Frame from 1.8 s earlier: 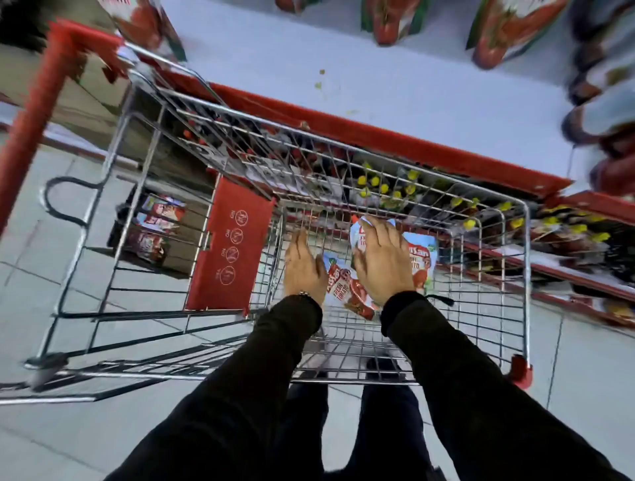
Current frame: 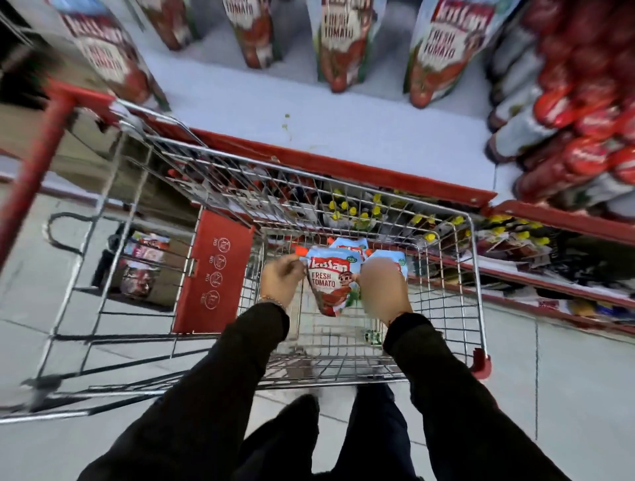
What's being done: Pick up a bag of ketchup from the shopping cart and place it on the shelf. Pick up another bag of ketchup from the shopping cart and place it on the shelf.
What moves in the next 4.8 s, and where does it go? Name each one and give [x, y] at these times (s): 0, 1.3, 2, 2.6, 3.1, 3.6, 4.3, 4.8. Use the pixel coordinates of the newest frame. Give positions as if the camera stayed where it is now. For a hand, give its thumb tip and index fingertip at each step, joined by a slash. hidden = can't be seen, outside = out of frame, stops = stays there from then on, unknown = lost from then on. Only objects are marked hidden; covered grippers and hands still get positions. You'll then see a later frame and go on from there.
Kissan ketchup pouch: [332, 279] [232, 98] [219, 102] stops
Kissan ketchup pouch: [391, 268] [391, 268] [391, 268] [385, 272] [386, 276] [386, 277] [387, 266] [343, 179]
left hand: [301, 269]/[306, 271] [168, 56]/[169, 54] [300, 220]/[301, 212] [331, 264]/[326, 264] [367, 264]/[365, 267] [364, 286]/[356, 288] [359, 282]/[357, 284] [308, 203]/[311, 201]
right hand: [358, 273]/[360, 277] [246, 85]/[251, 82] [343, 226]/[342, 221] [376, 271]/[378, 269] [396, 279]/[402, 274] [405, 288]/[402, 292] [404, 288]/[404, 283] [376, 211]/[377, 202]

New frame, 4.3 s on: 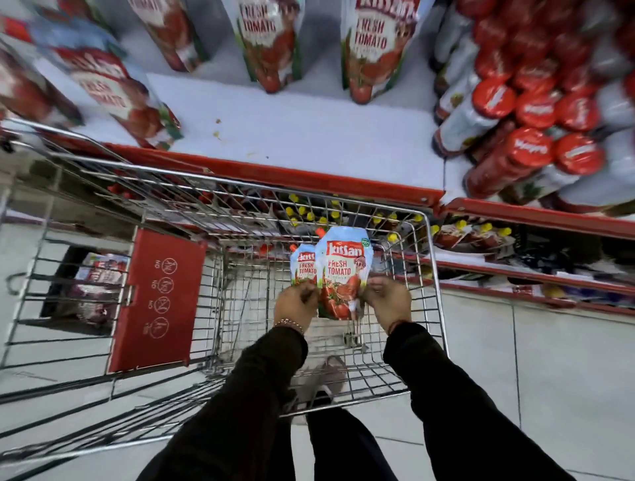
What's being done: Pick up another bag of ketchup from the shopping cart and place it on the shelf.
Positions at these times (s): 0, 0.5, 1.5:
Kissan ketchup pouch: [343, 274] [236, 192] [197, 84]
left hand: [318, 293]/[316, 295] [233, 219]/[238, 216] [208, 138]/[205, 128]
right hand: [365, 295]/[365, 289] [311, 222]/[309, 213] [284, 139]/[287, 135]

